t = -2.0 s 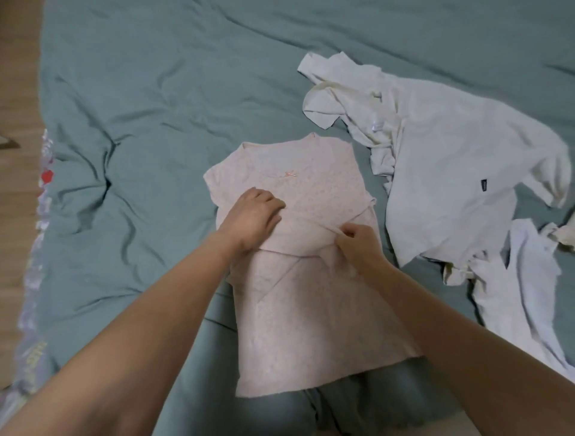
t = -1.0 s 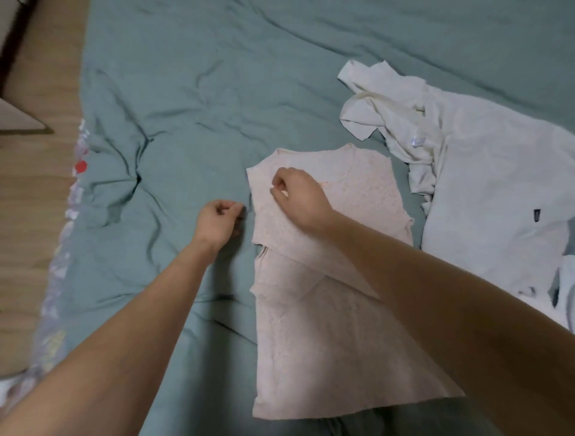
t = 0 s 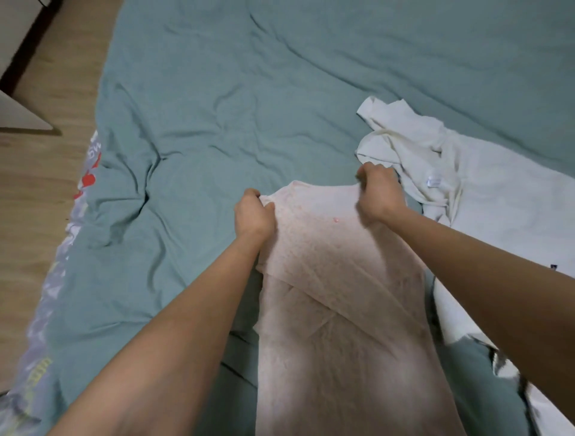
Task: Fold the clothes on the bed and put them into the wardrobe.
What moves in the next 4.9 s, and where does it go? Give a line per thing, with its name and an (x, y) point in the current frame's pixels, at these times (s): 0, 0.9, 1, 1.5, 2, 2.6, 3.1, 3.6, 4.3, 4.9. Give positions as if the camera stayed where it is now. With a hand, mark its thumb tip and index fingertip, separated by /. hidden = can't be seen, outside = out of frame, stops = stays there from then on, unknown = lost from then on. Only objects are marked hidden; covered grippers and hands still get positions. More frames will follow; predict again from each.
pale pink long-sleeved shirt: (340, 301) (339, 303) (340, 304) (359, 369) (353, 374) (344, 359) (344, 367) (344, 362) (318, 299) (312, 301)
left hand: (267, 202)/(258, 195) (282, 189)/(279, 193) (281, 186)/(280, 192) (300, 292)/(286, 323) outside (276, 406)/(252, 387) (272, 393)/(259, 388) (277, 289)/(261, 293) (298, 269)/(294, 236) (255, 292)/(234, 302)
right hand: (370, 190)/(362, 175) (398, 191)/(397, 190) (404, 188)/(402, 187) (443, 328)/(443, 331) (464, 420)/(437, 432) (421, 421)/(402, 398) (415, 413)/(409, 418) (364, 288)/(373, 286) (319, 269)/(327, 242) (261, 240)/(260, 226)

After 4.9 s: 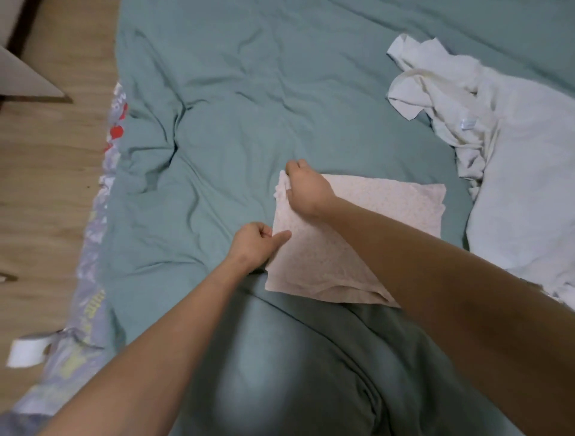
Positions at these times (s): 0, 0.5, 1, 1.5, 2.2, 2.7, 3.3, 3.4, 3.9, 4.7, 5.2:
pale pink long-sleeved shirt: (346, 241) (341, 252) (345, 247) (334, 240) (401, 237) (394, 230) (390, 245) (388, 242) (402, 236) hidden hidden
left hand: (290, 233)/(270, 241) (267, 244)/(263, 248) (270, 250)/(268, 252) (257, 259)/(252, 254) (417, 259)/(415, 261) (413, 248)/(405, 246) (370, 189)/(368, 184) (374, 180)/(367, 170) (386, 217)/(373, 212) outside unknown
right hand: (294, 184)/(292, 171) (279, 179)/(274, 176) (284, 181)/(281, 164) (278, 166)/(273, 167) (417, 164)/(412, 173) (423, 187)/(419, 176) (392, 193)/(419, 188) (397, 191)/(421, 184) (373, 180)/(392, 187) unknown

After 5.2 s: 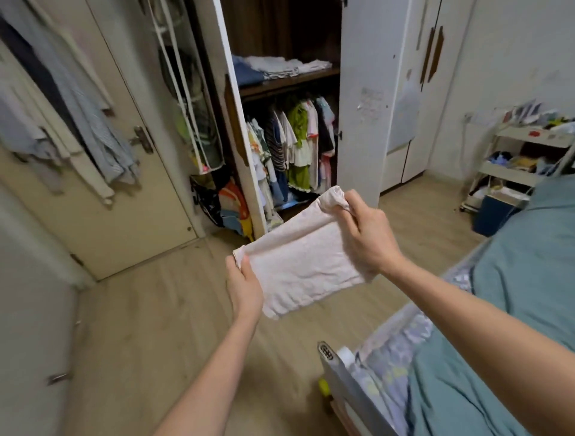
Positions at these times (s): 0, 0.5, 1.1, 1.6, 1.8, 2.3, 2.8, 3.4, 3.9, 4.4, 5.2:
pale pink long-sleeved shirt: (304, 256) (268, 168) (308, 117) (310, 78) (302, 66) (310, 54) (310, 61) (308, 68) (316, 55) hidden hidden
left hand: (240, 255)/(245, 265) (229, 151)/(232, 157) (288, 97)/(287, 100) (292, 67)/(291, 71) (282, 55)/(281, 59) (291, 49)/(288, 51) (291, 63)/(287, 58) (305, 65)/(298, 69) (284, 69)/(281, 70) (297, 153)/(292, 159) (283, 288)/(281, 302)
right hand: (338, 206)/(344, 214) (298, 142)/(300, 150) (330, 94)/(332, 100) (329, 63)/(330, 68) (318, 53)/(320, 56) (322, 37)/(322, 38) (319, 51)/(315, 45) (310, 63)/(311, 63) (291, 65)/(291, 68) (283, 143)/(280, 146) (240, 270)/(232, 282)

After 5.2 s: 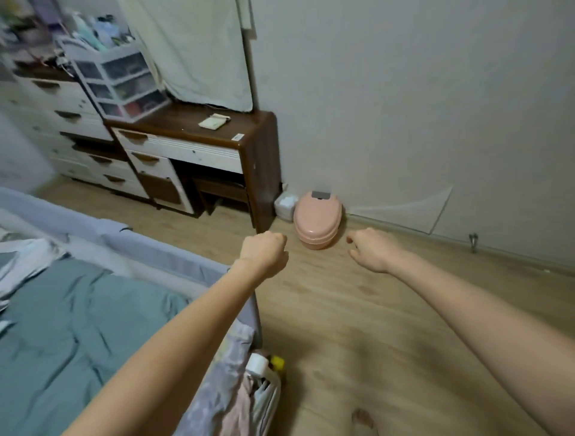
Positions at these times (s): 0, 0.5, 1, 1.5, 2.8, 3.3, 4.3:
left hand: (287, 247)/(282, 243) (221, 180)/(218, 184) (128, 147)/(124, 147) outside outside outside outside
right hand: (351, 247)/(349, 240) (270, 155)/(271, 155) (163, 130)/(158, 129) (18, 154)/(7, 155) outside outside outside

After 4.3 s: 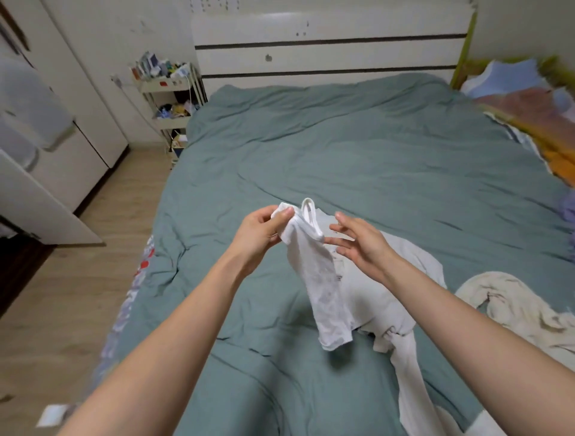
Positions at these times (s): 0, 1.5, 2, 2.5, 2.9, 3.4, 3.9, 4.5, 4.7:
white tank top: (316, 274) (280, 289) (296, 357) (292, 312) (291, 303) (291, 304) (290, 279) (300, 286) (302, 288)
left hand: (291, 211)/(295, 219) (237, 262)/(232, 263) (251, 324)/(250, 323) (262, 269)/(263, 276) (271, 316)/(268, 313) (275, 347)/(275, 349) (252, 289)/(255, 288) (248, 271)/(251, 266) (251, 278)/(245, 280)
right hand: (335, 215)/(335, 221) (320, 241)/(324, 238) (349, 309)/(346, 301) (323, 270)/(320, 272) (322, 302)/(319, 298) (320, 337)/(320, 336) (328, 270)/(328, 270) (353, 255)/(350, 254) (354, 252)/(356, 254)

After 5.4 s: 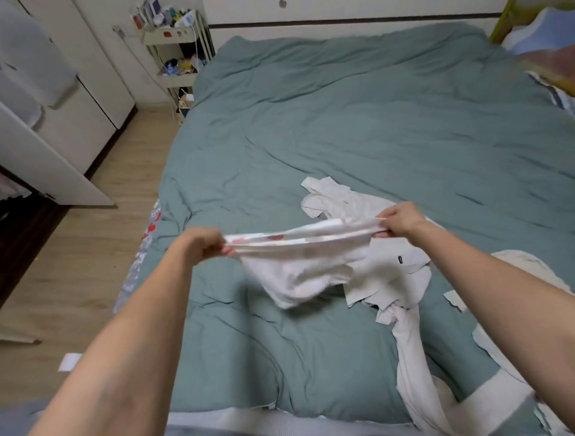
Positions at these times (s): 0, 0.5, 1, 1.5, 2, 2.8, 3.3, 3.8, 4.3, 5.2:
white tank top: (301, 263) (303, 280) (301, 239) (288, 207) (290, 284) (292, 285) (292, 285) (292, 285) (294, 283) (296, 287)
left hand: (226, 250)/(232, 248) (225, 241)/(228, 234) (230, 223)/(240, 214) (239, 230)/(234, 227) (246, 333)/(247, 331) (280, 338)/(287, 330) (299, 265)/(300, 253) (309, 274)/(301, 256) (312, 276)/(302, 256) (268, 234)/(263, 241)
right hand: (383, 232)/(375, 232) (381, 234)/(368, 233) (375, 209)/(360, 203) (347, 213)/(346, 215) (339, 321)/(339, 321) (301, 344)/(293, 330) (329, 264)/(323, 257) (315, 264)/(317, 263) (318, 266)/(319, 262) (307, 231)/(310, 236)

